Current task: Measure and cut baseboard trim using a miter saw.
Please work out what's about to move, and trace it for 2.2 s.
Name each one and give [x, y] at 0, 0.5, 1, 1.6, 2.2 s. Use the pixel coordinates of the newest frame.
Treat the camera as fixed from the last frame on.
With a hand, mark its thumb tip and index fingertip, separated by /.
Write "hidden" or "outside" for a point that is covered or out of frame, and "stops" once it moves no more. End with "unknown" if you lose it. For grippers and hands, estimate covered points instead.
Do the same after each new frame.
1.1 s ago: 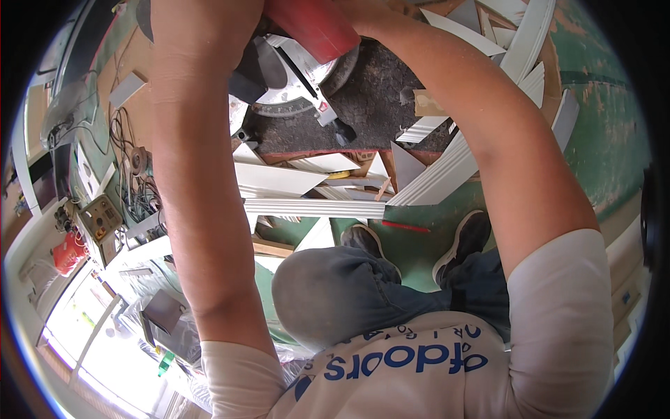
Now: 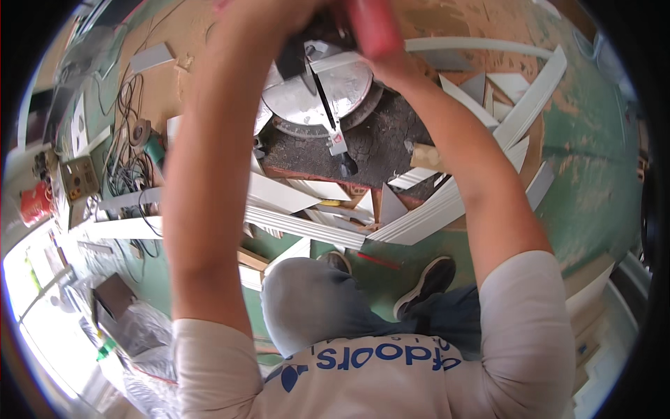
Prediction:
red miter saw head: [335, 26] outside stops
long white baseboard trim strip: [445, 44] [428, 42] [420, 42] [423, 38] [423, 44]
right hand: [361, 52]/[349, 41] [360, 58]/[347, 47] [360, 59]/[347, 46] [366, 57]/[346, 45] [416, 51]/[411, 33]

